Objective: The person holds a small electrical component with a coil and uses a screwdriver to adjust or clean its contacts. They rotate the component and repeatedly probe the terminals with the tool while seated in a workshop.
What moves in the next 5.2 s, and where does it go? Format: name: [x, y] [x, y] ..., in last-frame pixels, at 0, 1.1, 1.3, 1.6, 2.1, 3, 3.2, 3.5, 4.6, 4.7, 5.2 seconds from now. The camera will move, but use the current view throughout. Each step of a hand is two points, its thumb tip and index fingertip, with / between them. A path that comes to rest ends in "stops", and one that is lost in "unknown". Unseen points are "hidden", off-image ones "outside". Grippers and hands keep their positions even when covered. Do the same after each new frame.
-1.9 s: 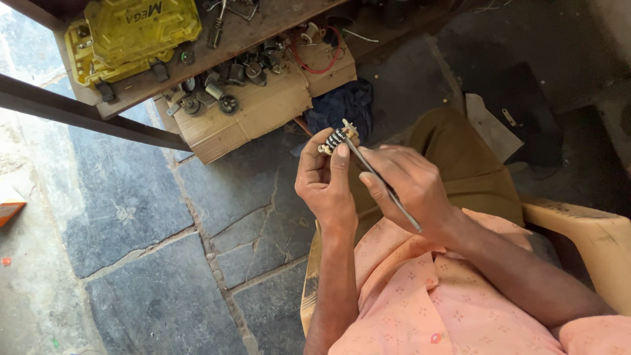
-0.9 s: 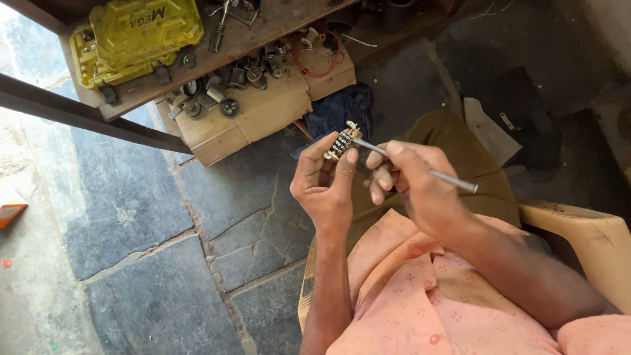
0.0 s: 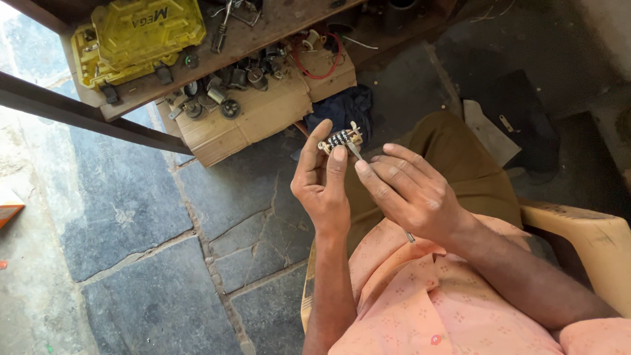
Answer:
small beige component with black-and-white wheels: [340, 140] [346, 142] [349, 143] [347, 139] [345, 138] [353, 137] [355, 137] [358, 140] [358, 141] [357, 141] [367, 144]
thin metal flat screwdriver: [380, 190] [399, 187] [421, 167] [421, 168] [388, 192] [391, 196] [402, 192] [427, 168] [396, 200] [397, 199] [434, 156]
left hand: [341, 147]/[326, 124] [351, 150]/[338, 132] [352, 152]/[340, 133] [350, 147]/[337, 126] [347, 149]/[332, 122] [360, 152]/[342, 125] [362, 152]/[343, 127] [364, 156]/[346, 128] [364, 157]/[348, 129] [362, 156]/[346, 130] [371, 163]/[361, 134]
right hand: [378, 177]/[362, 161] [380, 163]/[368, 165] [393, 148]/[376, 170] [396, 149]/[373, 165] [367, 171]/[368, 149] [368, 170]/[371, 151] [379, 164]/[372, 154] [398, 149]/[375, 160] [373, 171]/[376, 154] [374, 170]/[376, 154] [396, 145]/[383, 156]

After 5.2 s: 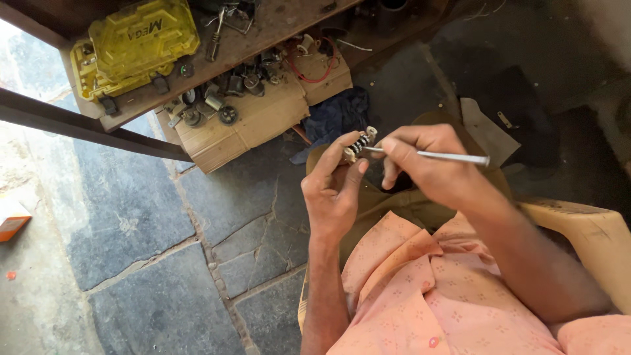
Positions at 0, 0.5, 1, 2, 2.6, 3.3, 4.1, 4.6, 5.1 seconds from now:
small beige component with black-and-white wheels: [360, 145] [347, 142] [357, 143] [363, 146] [348, 141] [354, 146] [363, 150] [374, 152] [370, 148]
thin metal flat screwdriver: [426, 155] [414, 184] [393, 199] [432, 163] [410, 192] [403, 197] [408, 187] [436, 151] [438, 169]
left hand: [364, 163]/[353, 135] [349, 155]/[336, 127] [361, 159]/[345, 130] [367, 163]/[355, 133] [348, 158]/[337, 129] [359, 162]/[344, 134] [363, 159]/[357, 138] [378, 167]/[370, 142] [374, 164]/[367, 139]
right hand: [388, 145]/[376, 157] [388, 159]/[391, 143] [370, 175]/[371, 157] [401, 146]/[380, 164] [376, 169]/[383, 147] [374, 170]/[377, 154] [376, 165]/[378, 158] [393, 147]/[391, 165] [398, 148]/[391, 159]

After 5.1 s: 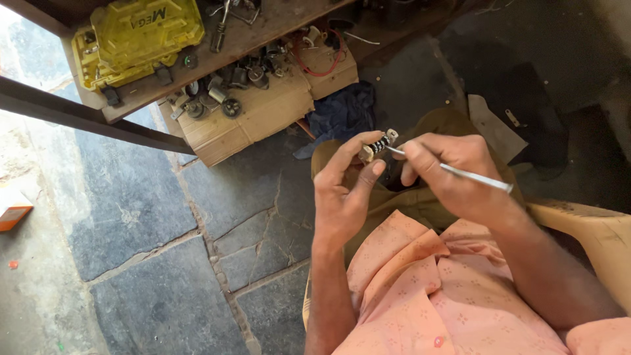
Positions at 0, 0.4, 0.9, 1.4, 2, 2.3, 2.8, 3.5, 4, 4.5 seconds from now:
small beige component with black-and-white wheels: [379, 146] [357, 145] [359, 144] [367, 144] [388, 154] [400, 156] [372, 144] [372, 141] [371, 142] [373, 148]
thin metal flat screwdriver: [449, 169] [456, 176] [420, 193] [413, 197] [455, 157] [481, 144] [461, 173] [443, 184] [446, 178] [456, 173]
left hand: [382, 162]/[376, 136] [356, 151]/[351, 131] [355, 153]/[351, 130] [371, 159]/[360, 134] [393, 169]/[386, 142] [401, 168]/[397, 144] [366, 154]/[365, 130] [372, 159]/[363, 128] [364, 158]/[362, 129] [363, 164]/[366, 137]
right hand: [407, 146]/[400, 158] [419, 153]/[423, 140] [389, 174]/[391, 156] [387, 172]/[391, 157] [410, 151]/[413, 165] [428, 133]/[422, 145] [415, 152]/[416, 137] [404, 163]/[406, 144] [401, 163]/[401, 143] [411, 164]/[403, 154]

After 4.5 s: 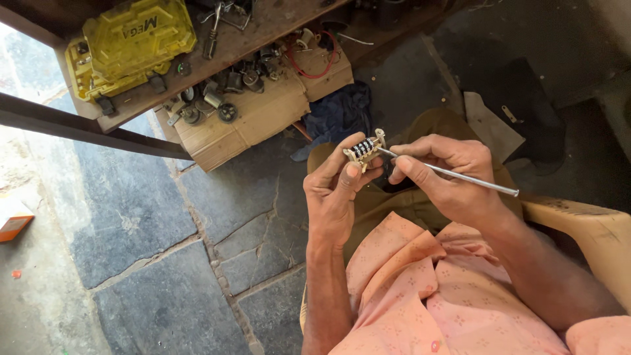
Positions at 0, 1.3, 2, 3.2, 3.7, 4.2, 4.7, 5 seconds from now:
small beige component with black-and-white wheels: [365, 149] [357, 144] [350, 136] [363, 138] stops
thin metal flat screwdriver: [448, 172] [438, 176] [431, 173] [415, 198] [407, 198] [408, 198] stops
left hand: [355, 165]/[358, 138] [348, 161]/[351, 131] [336, 150]/[342, 123] [350, 151]/[354, 127] [365, 158]/[354, 130] stops
right hand: [403, 163]/[394, 154] [393, 156]/[389, 143] [393, 152]/[393, 139] [379, 169]/[386, 157] [374, 169]/[377, 158] [378, 167]/[384, 154] [378, 169]/[384, 157] [383, 168]/[391, 156]

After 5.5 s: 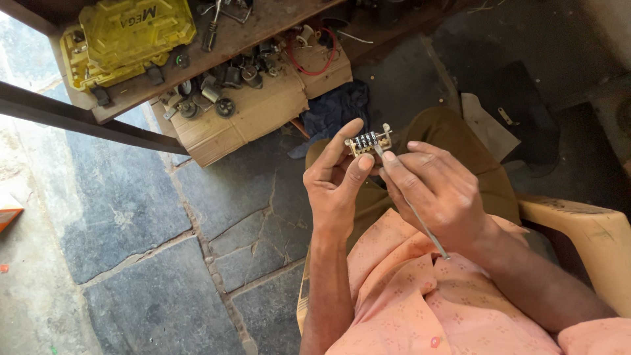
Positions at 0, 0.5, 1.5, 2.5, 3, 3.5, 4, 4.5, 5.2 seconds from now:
small beige component with black-and-white wheels: [369, 142] [365, 144] [350, 144] [355, 145] [356, 144] [358, 141] [353, 146] stops
thin metal flat screwdriver: [410, 201] [410, 197] [437, 184] [430, 175] [426, 181] [434, 186] stops
left hand: [370, 158]/[357, 122] [366, 157]/[353, 124] [350, 152]/[339, 123] [357, 152]/[347, 124] [358, 152]/[349, 123] [355, 147]/[349, 123] [351, 143]/[347, 128] stops
right hand: [383, 169]/[387, 155] [378, 167]/[382, 155] [392, 168]/[395, 153] [387, 161]/[385, 156] [386, 164]/[382, 158] [392, 164]/[387, 155] stops

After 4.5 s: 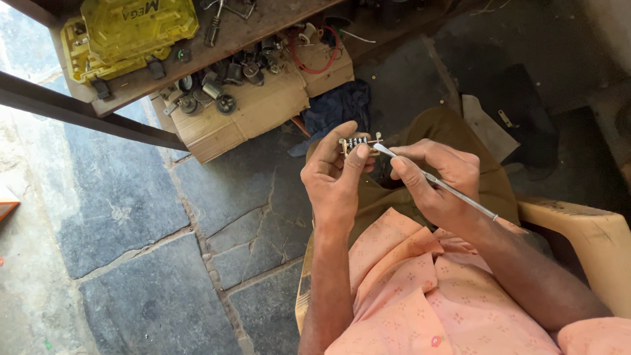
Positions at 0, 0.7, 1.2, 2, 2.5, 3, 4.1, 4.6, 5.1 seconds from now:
small beige component with black-and-white wheels: [360, 145] [356, 145] [357, 143] [363, 138] [363, 136] [361, 133] [369, 137] [366, 143] [354, 131]
thin metal flat screwdriver: [435, 181] [436, 181] [434, 183] [424, 189] [439, 169] [422, 190] [413, 193] [419, 187] [441, 168]
left hand: [362, 144]/[353, 123] [360, 142]/[352, 127] [361, 143]/[350, 124] [362, 145]/[358, 123] [359, 143]/[358, 121] [356, 140]/[356, 118] [368, 145]/[365, 124] [369, 151]/[364, 128] [348, 138]/[350, 121]
right hand: [394, 159]/[392, 149] [396, 157]/[393, 149] [393, 161]/[394, 150] [389, 159]/[398, 150] [393, 151]/[391, 144] [386, 159]/[395, 150] [384, 162]/[389, 149] [381, 157]/[387, 151] [394, 153]/[394, 145]

